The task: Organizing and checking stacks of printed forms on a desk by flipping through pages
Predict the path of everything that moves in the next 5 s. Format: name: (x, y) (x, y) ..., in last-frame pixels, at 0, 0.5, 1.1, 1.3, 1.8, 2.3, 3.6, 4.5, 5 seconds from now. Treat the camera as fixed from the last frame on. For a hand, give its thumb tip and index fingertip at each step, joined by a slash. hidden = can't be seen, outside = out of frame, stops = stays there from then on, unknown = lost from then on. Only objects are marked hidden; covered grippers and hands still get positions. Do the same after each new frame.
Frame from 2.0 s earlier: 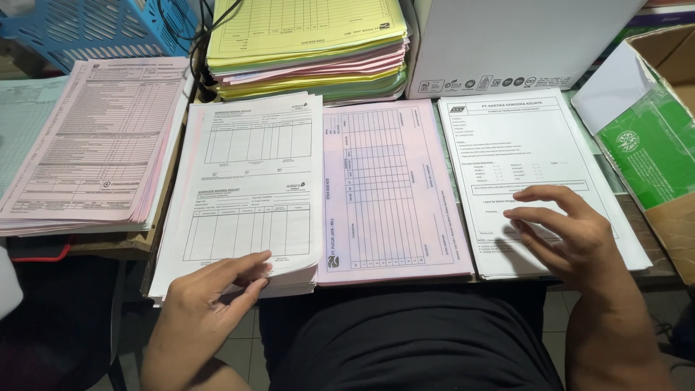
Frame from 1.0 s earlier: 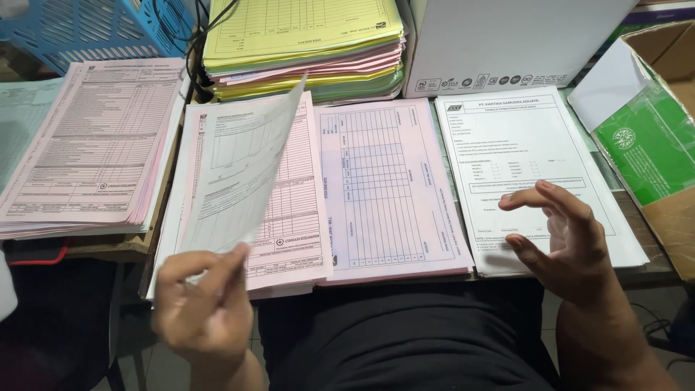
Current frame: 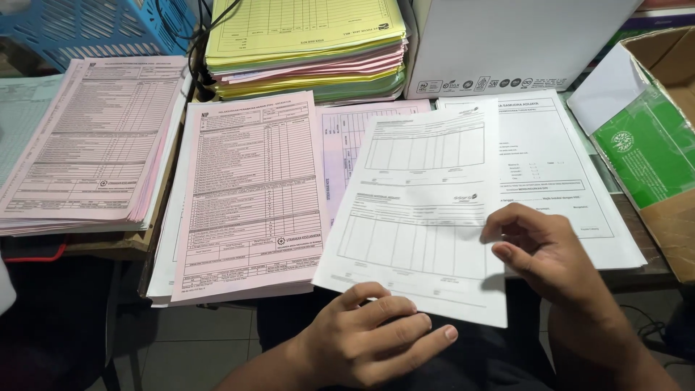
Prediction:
white two-table request form: (418, 201) (525, 174) stops
pink checklist form: (252, 189) (252, 189) (252, 189) (252, 189) (251, 189) (252, 189) (256, 188) (354, 164) (389, 184)
left hand: (430, 327)/(447, 330) (329, 278)/(335, 266) (322, 272)/(324, 269) (323, 272)/(325, 267) (311, 289)/(302, 249) (297, 292)/(299, 254) (285, 279)/(297, 255) (401, 264)/(419, 240) (427, 264)/(441, 245)
right hand: (497, 247)/(492, 239) (594, 204)/(598, 179) (592, 207)/(595, 185) (586, 209)/(591, 187) (551, 271)/(536, 210) (540, 281)/(519, 242) (529, 212)/(524, 171) (464, 269)/(453, 254) (481, 255)/(475, 246)

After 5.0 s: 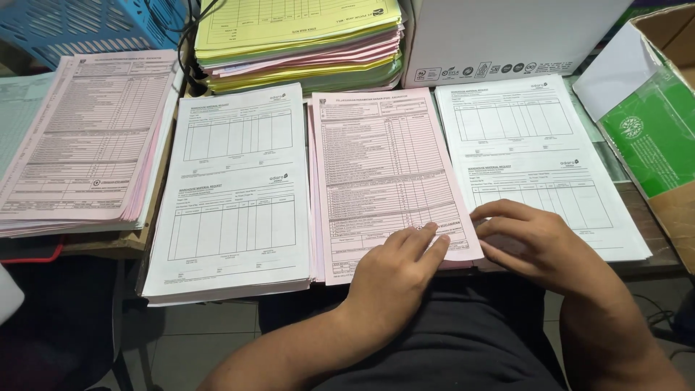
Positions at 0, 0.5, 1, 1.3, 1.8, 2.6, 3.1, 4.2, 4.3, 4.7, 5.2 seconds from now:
white two-table request form: (235, 181) (235, 181) (235, 181) (235, 181) (235, 181) (233, 182) (234, 183) (369, 173) (382, 175) (478, 158) (518, 164)
left hand: (426, 258)/(440, 238) (420, 280)/(411, 241) (415, 275)/(409, 246) (415, 276)/(408, 246) (414, 275)/(405, 246) (259, 292)/(270, 264) (257, 285)/(259, 280) (443, 272)/(449, 263) (449, 270)/(454, 265) (413, 252)/(421, 248) (405, 271)/(396, 264)
right hand: (481, 247)/(475, 238) (460, 269)/(443, 240) (453, 262)/(447, 251) (455, 268)/(446, 252) (484, 255)/(476, 227) (517, 230)/(506, 213) (515, 233)/(505, 213) (460, 260)/(454, 249) (468, 261)/(461, 255) (596, 220)/(591, 223) (637, 216)/(637, 211)

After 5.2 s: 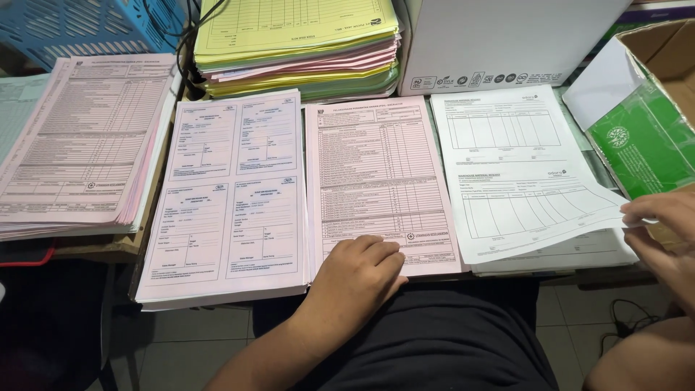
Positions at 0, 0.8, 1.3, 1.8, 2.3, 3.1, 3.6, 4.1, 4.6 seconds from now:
pink four-panel form: (231, 181) (231, 181) (231, 181) (231, 181) (235, 184) (238, 179) (383, 181) (384, 176) (378, 176)
left hand: (403, 274)/(395, 267) (398, 279)/(388, 264) (396, 278)/(392, 258) (305, 289)/(300, 263) (258, 295)/(266, 259) (230, 261)/(244, 239) (441, 277)/(446, 271) (436, 262)/(445, 251) (431, 263)/(440, 251)
right hand: (626, 222)/(626, 217) (646, 240)/(607, 212) (555, 231)/(535, 203) (431, 280)/(430, 249) (432, 276)/(432, 249) (436, 276)/(430, 248) (447, 274)/(456, 263) (444, 276)/(440, 254) (445, 277)/(443, 258)

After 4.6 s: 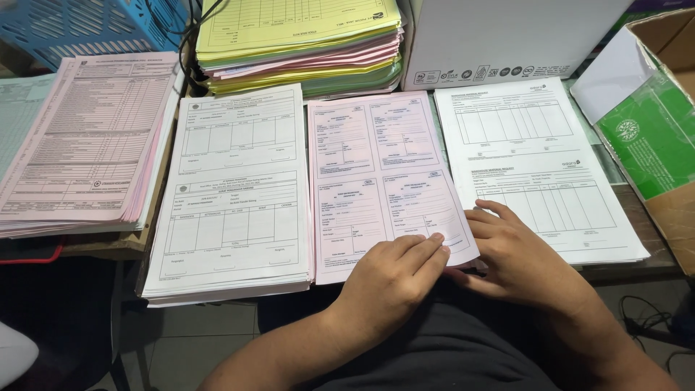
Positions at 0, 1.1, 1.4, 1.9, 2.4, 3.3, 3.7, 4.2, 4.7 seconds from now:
white two-table form with round emblems: (233, 178) (233, 178) (233, 178) (233, 178) (233, 178) (238, 185) (236, 188) (363, 189) (475, 163)
left hand: (433, 261)/(442, 248) (442, 279)/(432, 243) (439, 277)/(429, 251) (318, 292)/(323, 253) (272, 291)/(279, 260) (258, 276)/(259, 263) (240, 247)/(241, 232) (420, 290)/(425, 282) (371, 246)/(374, 249)
right hand: (447, 274)/(445, 256) (453, 248)/(448, 231) (442, 262)/(439, 247) (470, 247)/(467, 222) (516, 217)/(519, 210) (517, 213)/(518, 206) (517, 217)/(519, 210) (438, 285)/(431, 284) (579, 211)/(576, 217)

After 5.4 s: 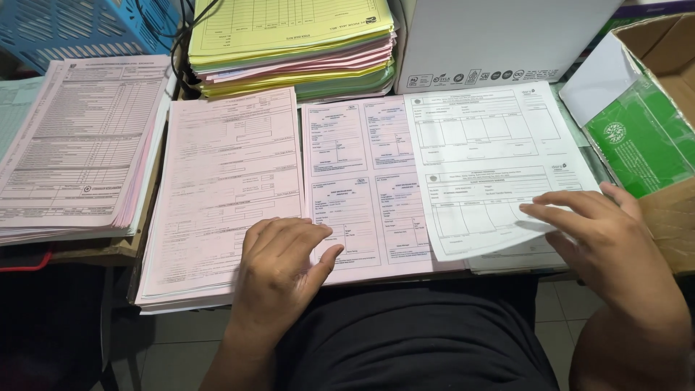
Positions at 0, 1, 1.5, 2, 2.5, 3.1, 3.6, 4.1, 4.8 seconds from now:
white two-table form with round emblems: (485, 168) (509, 169) stops
left hand: (339, 248)/(327, 237) (287, 238)/(278, 225) (287, 239)/(277, 225) (286, 238)/(278, 225) (287, 238)/(278, 225) (256, 300)/(258, 268) (236, 291)/(242, 271) (225, 293)/(233, 273) (209, 257)/(222, 249)
right hand: (551, 235)/(531, 211) (609, 235)/(567, 211) (615, 230)/(573, 207) (585, 249)/(566, 216) (541, 247)/(560, 225) (519, 233)/(521, 213) (516, 236)/(519, 209) (514, 245)/(516, 208) (517, 243)/(516, 207)

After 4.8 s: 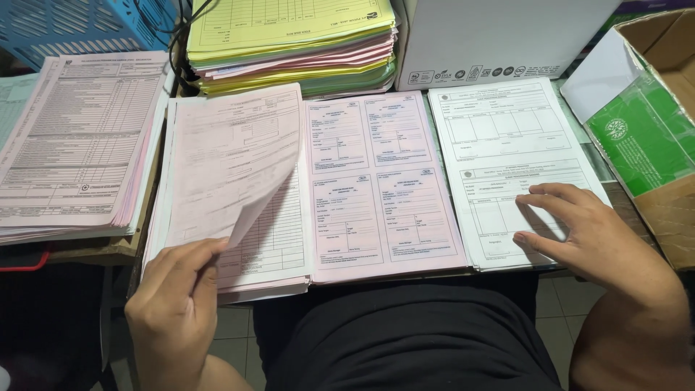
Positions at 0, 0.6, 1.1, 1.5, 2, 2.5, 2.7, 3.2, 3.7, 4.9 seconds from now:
pink form with faded print: (231, 179) (389, 198) (385, 192) (378, 182) stops
pale blue-white checklist form: (274, 241) (274, 241) (274, 241) (274, 241) (274, 241) (274, 241) (274, 241) (274, 241) (274, 241) (227, 192)
left hand: (210, 253)/(223, 245) (433, 305)/(428, 309) (408, 271)/(407, 294) (390, 264)/(396, 284) (377, 267)/(394, 277) (383, 261)/(401, 260) (394, 259)/(399, 261) (404, 270)/(400, 265) (315, 303)/(313, 287) (260, 263)/(245, 263)
right hand: (519, 239)/(518, 203) (524, 237)/(518, 202) (531, 236)/(521, 202) (531, 236)/(521, 202) (529, 237)/(520, 203) (532, 231)/(520, 202) (530, 227)/(519, 201) (520, 223)/(511, 200) (517, 222)/(507, 197) (451, 262)/(440, 237)

